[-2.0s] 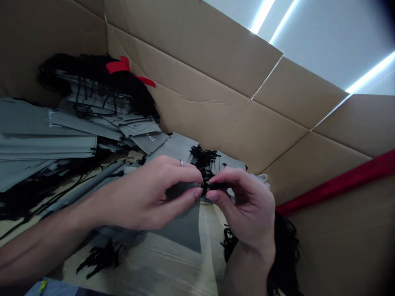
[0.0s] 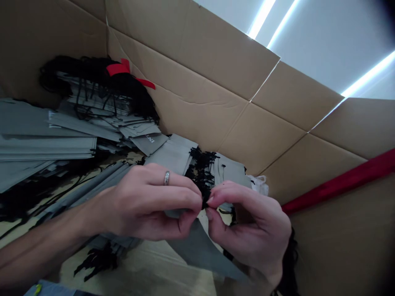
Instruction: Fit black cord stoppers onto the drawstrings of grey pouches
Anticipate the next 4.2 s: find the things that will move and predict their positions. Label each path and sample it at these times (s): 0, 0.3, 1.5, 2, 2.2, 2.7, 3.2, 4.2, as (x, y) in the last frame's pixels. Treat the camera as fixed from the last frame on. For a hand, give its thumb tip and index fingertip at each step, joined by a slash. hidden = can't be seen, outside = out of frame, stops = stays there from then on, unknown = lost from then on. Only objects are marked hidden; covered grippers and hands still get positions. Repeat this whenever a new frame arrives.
grey pouch with black drawstring: (197, 245) (194, 259) (192, 257) (193, 248) (192, 243) (183, 231) (177, 251) (176, 229)
right hand: (210, 207)/(210, 211) (211, 209)/(212, 213) (213, 191)/(218, 194) (215, 186)/(222, 185) (224, 182)/(230, 182) (207, 196)/(210, 189) (208, 200)/(218, 187) (213, 181)/(216, 185)

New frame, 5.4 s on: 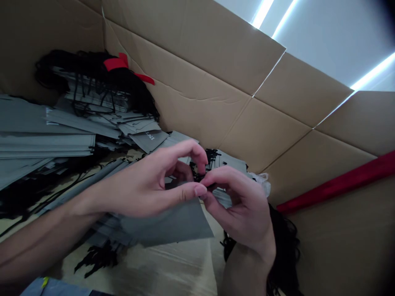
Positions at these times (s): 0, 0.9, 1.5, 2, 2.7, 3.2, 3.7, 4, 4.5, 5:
grey pouch with black drawstring: (168, 224) (190, 228) (171, 255) (171, 234) (176, 241) (178, 233) (187, 256) (177, 254) (146, 253) (173, 263)
left hand: (201, 193)/(204, 181) (194, 192)/(202, 199) (190, 199)/(194, 210) unknown
right hand: (204, 191)/(202, 188) (203, 199)/(205, 198) (203, 205)/(206, 200) (204, 200)/(200, 196) (202, 200)/(205, 197) (198, 200)/(206, 213) (195, 204)/(203, 221) (189, 206)/(202, 212) (189, 194)/(187, 196) (197, 208)/(196, 221)

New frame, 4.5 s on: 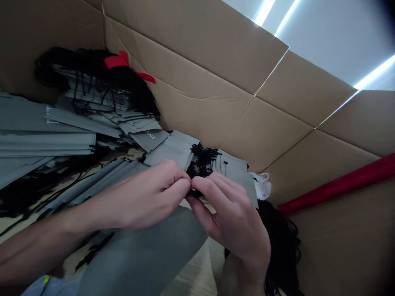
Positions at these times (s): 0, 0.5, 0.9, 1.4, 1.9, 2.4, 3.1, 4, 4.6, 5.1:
grey pouch with black drawstring: (148, 253) (176, 265) (184, 266) (179, 218) (190, 264) (190, 262) (173, 239) (185, 155) (195, 209) (198, 217)
left hand: (187, 182)/(174, 202) (190, 194)/(163, 211) (186, 192)/(169, 222) (185, 195)/(175, 212) (184, 210)/(163, 220) (187, 193)/(172, 217) (197, 175)/(189, 193) (191, 138)/(185, 156) (204, 174)/(203, 179) (204, 181)/(209, 184)
right hand: (191, 194)/(189, 196) (200, 209)/(199, 222) (202, 204)/(199, 225) (194, 197)/(199, 197) (198, 212)/(201, 216) (202, 197)/(201, 205) (214, 176)/(218, 173) (200, 177)/(186, 177) (213, 179)/(213, 177) (211, 182)/(212, 182)

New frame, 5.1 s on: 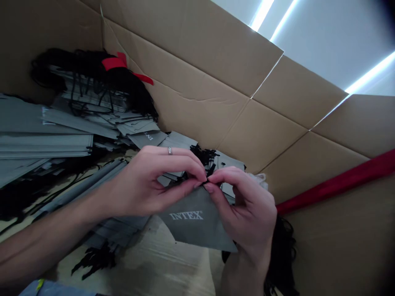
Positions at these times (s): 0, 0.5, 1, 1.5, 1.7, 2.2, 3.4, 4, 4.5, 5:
grey pouch with black drawstring: (194, 218) (199, 230) (201, 234) (196, 239) (205, 235) (199, 238) (220, 242) (191, 243) (194, 241) (182, 202)
left hand: (200, 182)/(206, 185) (195, 187)/(202, 187) (187, 192)/(192, 198) (193, 190)/(201, 193) (188, 196)/(196, 205) (194, 196)/(196, 199) (201, 190)/(204, 191) (199, 190)/(198, 191) (202, 192)/(204, 188) (198, 184)/(203, 190)
right hand: (208, 183)/(208, 183) (210, 188)/(207, 188) (205, 194)/(203, 195) (209, 186)/(207, 186) (209, 189)/(206, 189) (209, 197)/(207, 199) (214, 188)/(215, 187) (209, 188)/(213, 188) (212, 182)/(215, 183) (202, 199)/(209, 173)

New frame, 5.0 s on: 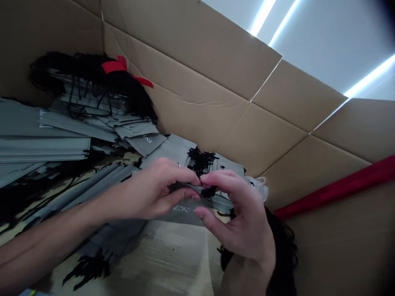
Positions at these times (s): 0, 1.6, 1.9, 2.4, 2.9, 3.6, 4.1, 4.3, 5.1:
grey pouch with black drawstring: (179, 210) (142, 257) (168, 228) (184, 236) (176, 247) (184, 234) (182, 246) (176, 230) (151, 256)
left hand: (196, 190)/(201, 196) (194, 211)/(178, 204) (196, 199)/(194, 209) (205, 198)/(206, 194) (197, 199)/(198, 195) (196, 190)/(194, 192) (206, 191)/(205, 189) (203, 188)/(201, 198) (200, 194)/(183, 215)
right hand: (200, 206)/(207, 179) (198, 217)/(200, 217) (204, 198)/(213, 196) (208, 195)/(210, 198) (204, 199)/(203, 198) (198, 189)/(197, 205) (217, 183)/(213, 196) (224, 190)/(218, 194) (205, 211)/(202, 207)

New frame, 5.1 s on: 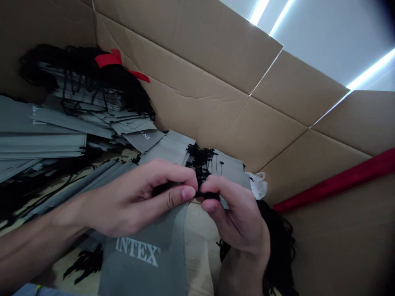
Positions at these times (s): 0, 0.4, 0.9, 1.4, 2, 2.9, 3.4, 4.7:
grey pouch with black drawstring: (145, 251) (155, 233) (161, 225) (158, 209) (165, 222) (162, 228) (149, 259) (158, 237)
left hand: (196, 189)/(179, 210) (193, 177)/(175, 196) (192, 190)/(202, 190) (189, 194)/(205, 199) (187, 196)/(191, 196) (187, 186)/(180, 198) (183, 207)/(162, 208) (183, 186)/(191, 190)
right hand: (201, 206)/(199, 202) (196, 202)/(197, 197) (203, 193)/(199, 200) (201, 196)/(198, 210) (202, 195)/(200, 215) (194, 190)/(192, 203) (196, 210)/(202, 228) (205, 193)/(200, 206)

